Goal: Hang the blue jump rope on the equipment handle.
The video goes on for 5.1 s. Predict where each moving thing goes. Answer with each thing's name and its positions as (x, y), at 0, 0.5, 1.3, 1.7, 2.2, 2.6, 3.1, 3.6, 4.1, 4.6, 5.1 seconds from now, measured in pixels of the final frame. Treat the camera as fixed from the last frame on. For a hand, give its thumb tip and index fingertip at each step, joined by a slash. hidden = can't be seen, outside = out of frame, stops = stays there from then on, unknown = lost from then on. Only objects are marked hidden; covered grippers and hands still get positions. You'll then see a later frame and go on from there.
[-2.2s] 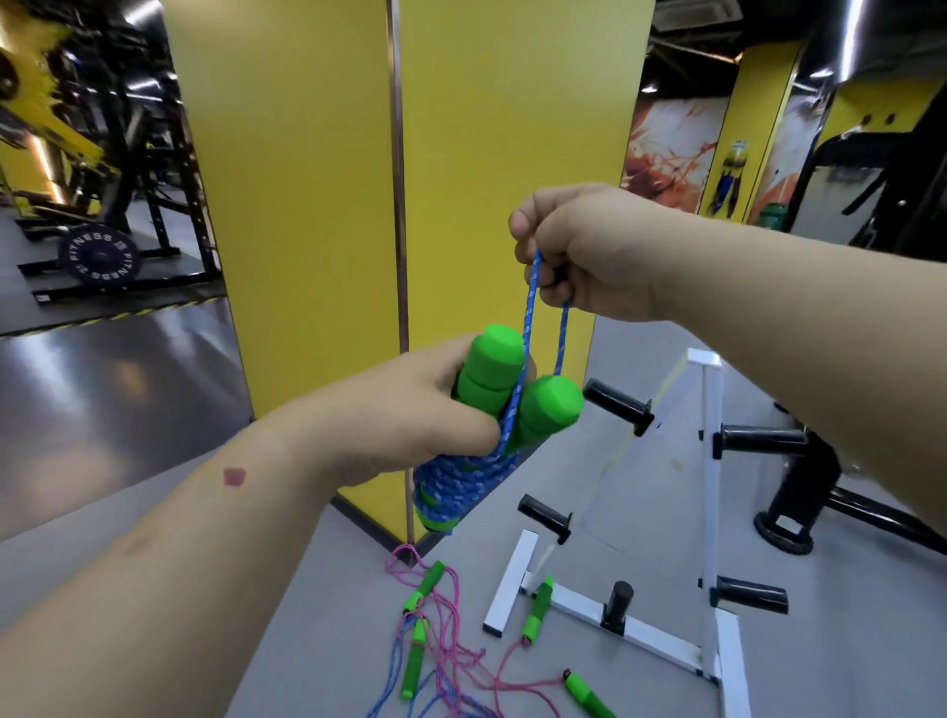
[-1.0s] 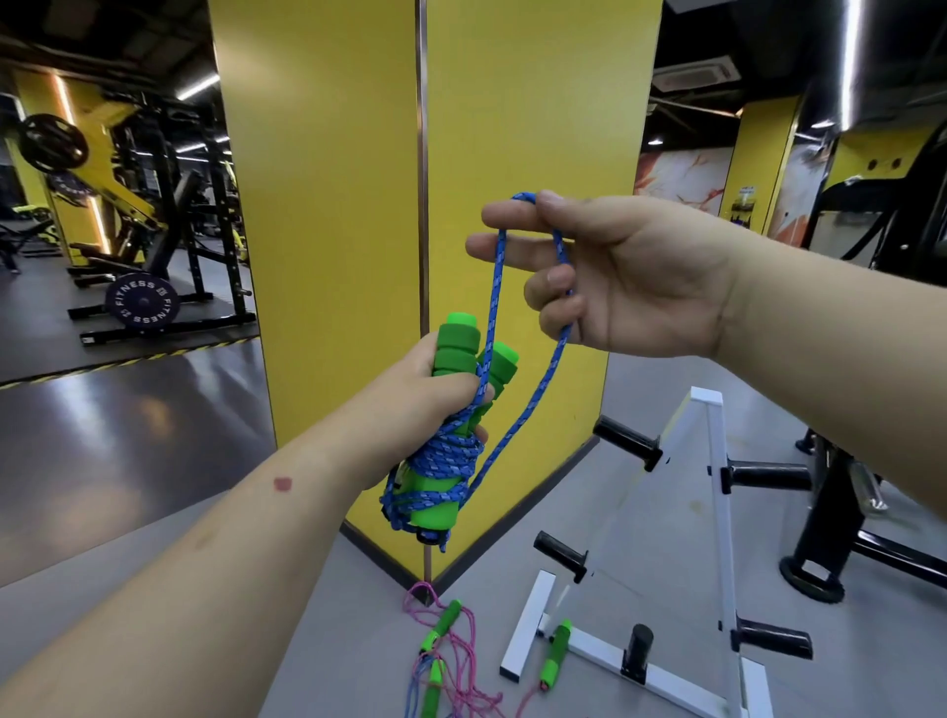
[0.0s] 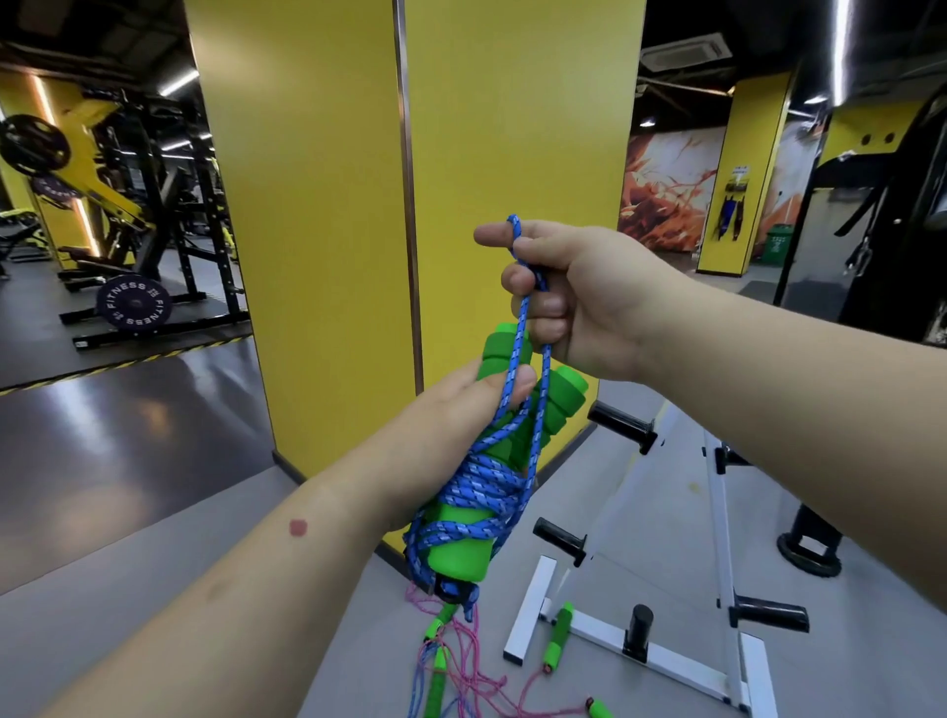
blue jump rope with green handles: (488, 474) (485, 447) (455, 414) (468, 435) (463, 454) (457, 463) (462, 479) (446, 446) (490, 481) (463, 441) (448, 420)
left hand: (538, 370)/(549, 398) (516, 356)/(534, 375) (455, 317)/(488, 345) (497, 341)/(496, 354) (488, 360)/(509, 386) (496, 375)/(515, 417) (503, 382)/(541, 432) (449, 339)/(504, 377) (515, 381)/(530, 391) (470, 344)/(510, 375) (433, 328)/(471, 359)
right hand: (520, 251)/(480, 242) (541, 273)/(524, 268) (557, 348)/(538, 348) (505, 345)/(481, 341) (554, 282)/(518, 261) (527, 312)/(500, 291) (504, 312)/(475, 310) (526, 291)/(481, 255) (519, 316)/(479, 286) (519, 345)/(425, 323) (513, 362)/(507, 321)

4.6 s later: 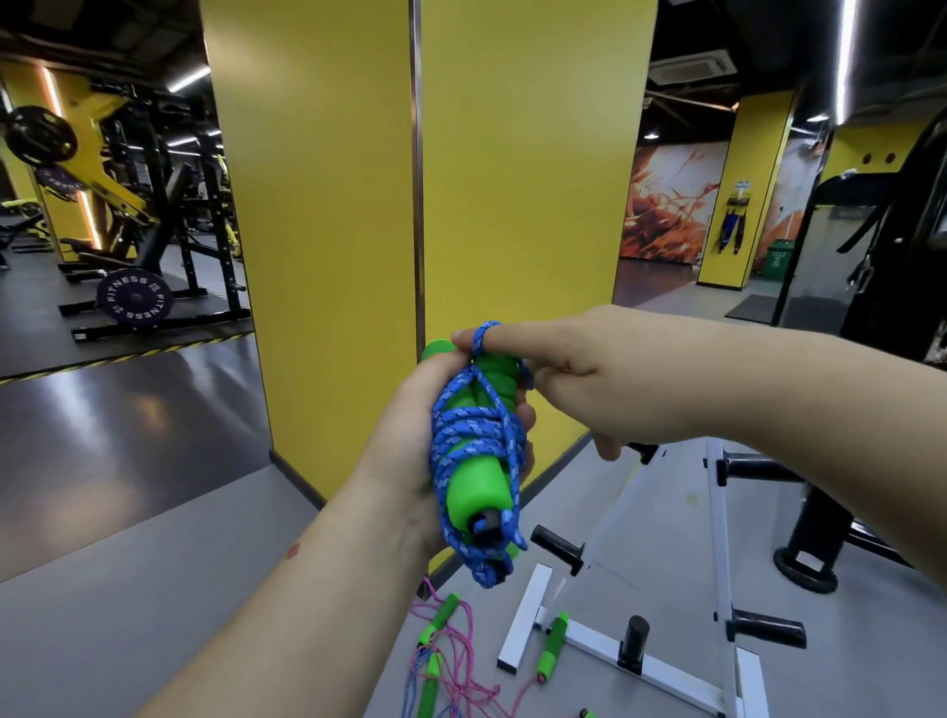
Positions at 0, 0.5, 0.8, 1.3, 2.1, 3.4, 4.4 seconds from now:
blue jump rope with green handles: (476, 444) (461, 423) (464, 428) (478, 444) (435, 426) (446, 471) (430, 405)
left hand: (484, 347)/(526, 379) (448, 331)/(485, 363) (447, 338)/(482, 357) (467, 337)/(512, 362) (429, 337)/(460, 359) (446, 389)/(477, 419) (421, 325)/(466, 348)
right hand: (535, 350)/(443, 325) (528, 367)/(524, 326) (513, 364)/(503, 369) (532, 394)/(528, 410) (516, 416)/(561, 431) (539, 312)/(548, 353) (532, 276)/(528, 302)

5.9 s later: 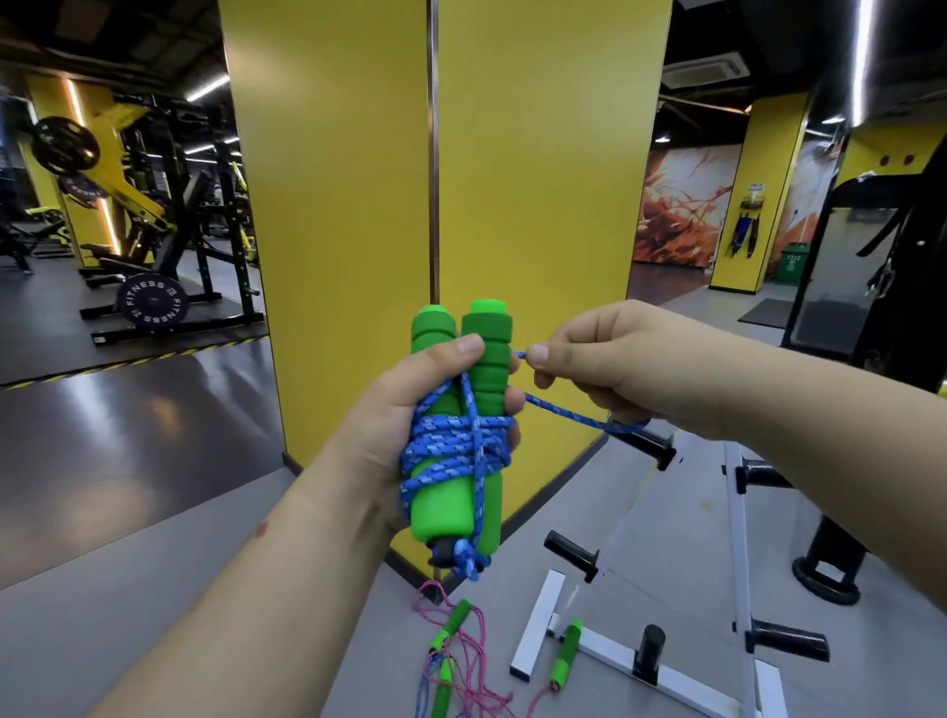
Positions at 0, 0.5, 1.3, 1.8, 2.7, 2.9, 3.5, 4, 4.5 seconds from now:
blue jump rope with green handles: (459, 441) (477, 456) (500, 478) (508, 467) (494, 480) (481, 466) (501, 442) (506, 448) (505, 482)
left hand: (502, 352)/(519, 366) (506, 366)/(467, 365) (567, 418)/(556, 381) (566, 403)/(569, 392) (533, 426)/(547, 411) (519, 405)/(538, 389) (495, 369)/(479, 363) (528, 377)/(501, 369) (566, 426)/(521, 393)
right hand: (526, 357)/(544, 390) (536, 373)/(516, 387) (546, 373)/(532, 366) (561, 357)/(563, 343) (544, 382)/(567, 359) (551, 371)/(586, 377) (572, 388)/(566, 353) (564, 372)/(531, 330) (556, 422)/(533, 372)

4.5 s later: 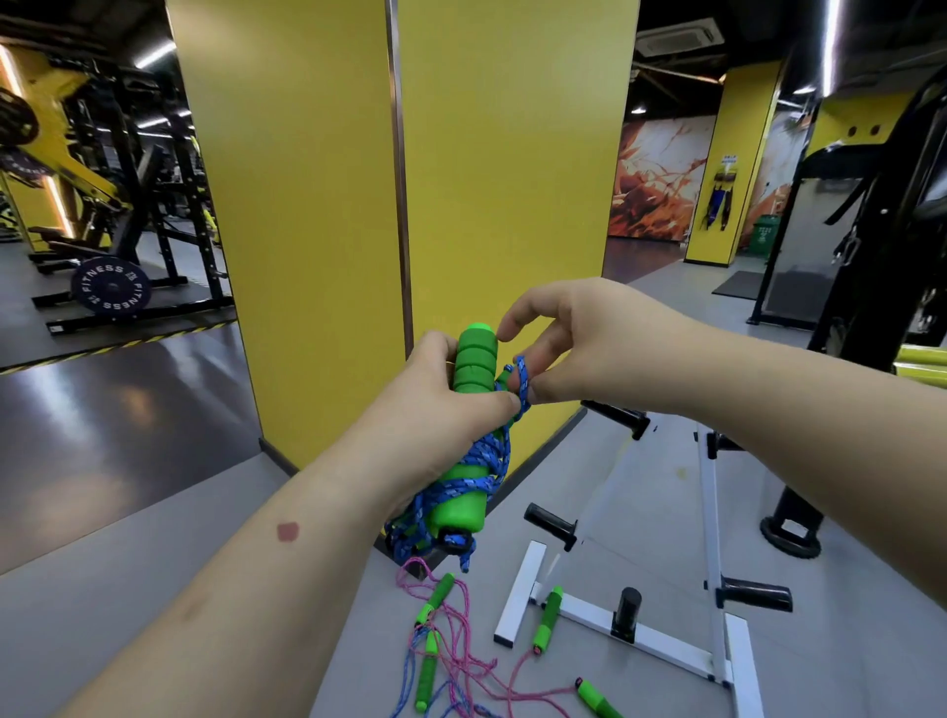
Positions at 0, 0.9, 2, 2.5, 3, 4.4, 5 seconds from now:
blue jump rope with green handles: (471, 456) (458, 425) (471, 436) (509, 446) (529, 424) (586, 428) (590, 430)
left hand: (531, 396)/(487, 364) (485, 389)/(485, 364) (507, 389)/(492, 348) (538, 418)/(534, 340) (539, 377)/(537, 373) (577, 405)/(581, 413) (575, 410)/(583, 409)
right hand: (522, 392)/(498, 341) (536, 318)/(521, 311) (521, 308)/(495, 286) (572, 350)/(535, 339) (580, 361)/(564, 347) (590, 382)/(576, 383) (595, 381)/(581, 385)

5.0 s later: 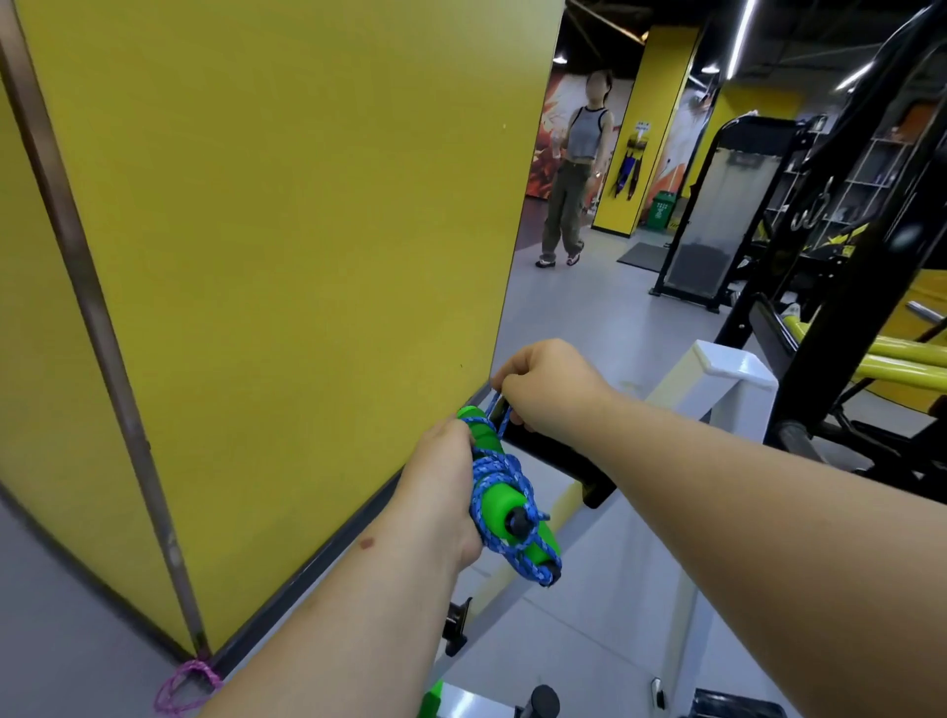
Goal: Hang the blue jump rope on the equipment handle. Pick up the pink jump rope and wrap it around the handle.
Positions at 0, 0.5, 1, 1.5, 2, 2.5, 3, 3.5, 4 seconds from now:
blue jump rope with green handles: (503, 489) (507, 491) (536, 487) (627, 533) (600, 580) (593, 576) (582, 572) (568, 590) (555, 653)
left hand: (476, 445)/(492, 439) (505, 420)/(517, 462) (504, 435)/(557, 465) (557, 470)/(573, 466) (586, 488)/(573, 478) (607, 496)/(533, 449) (588, 472)/(524, 438) (503, 479)/(477, 441) outside/(253, 701)
right hand: (519, 386)/(491, 392) (529, 383)/(496, 391) (525, 388)/(510, 396) (566, 433)/(574, 436) (616, 460)/(620, 456) (635, 470)/(625, 466) (610, 477)/(599, 455) (615, 509)/(556, 437) outside/(364, 663)

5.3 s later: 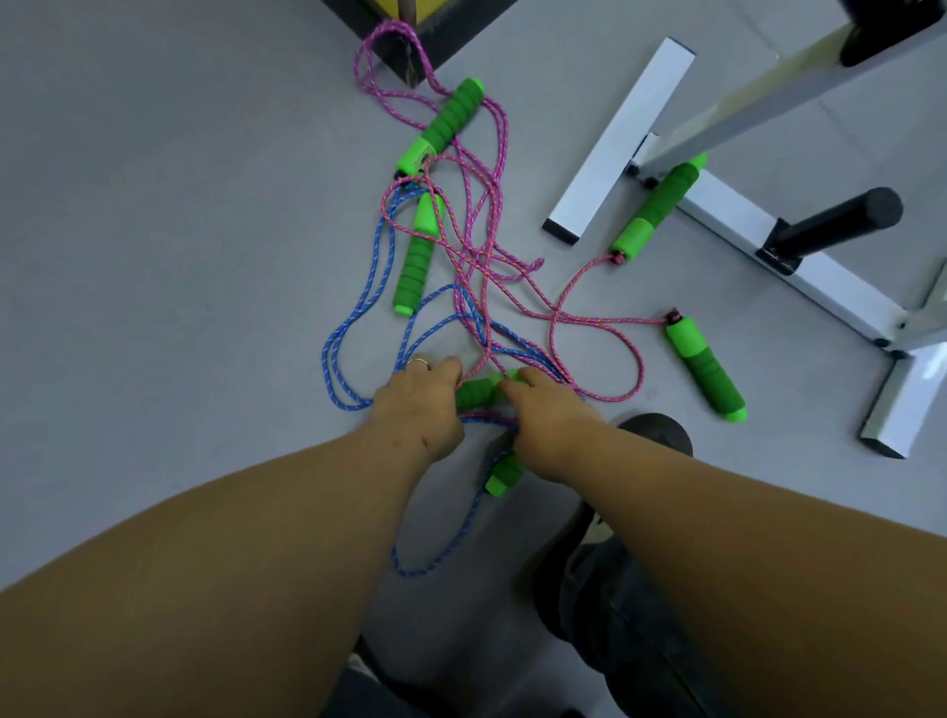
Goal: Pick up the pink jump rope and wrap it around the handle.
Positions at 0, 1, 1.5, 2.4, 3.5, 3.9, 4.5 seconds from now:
coral-pink jump rope with green handles: (570, 326) (734, 458) hidden hidden hidden hidden hidden

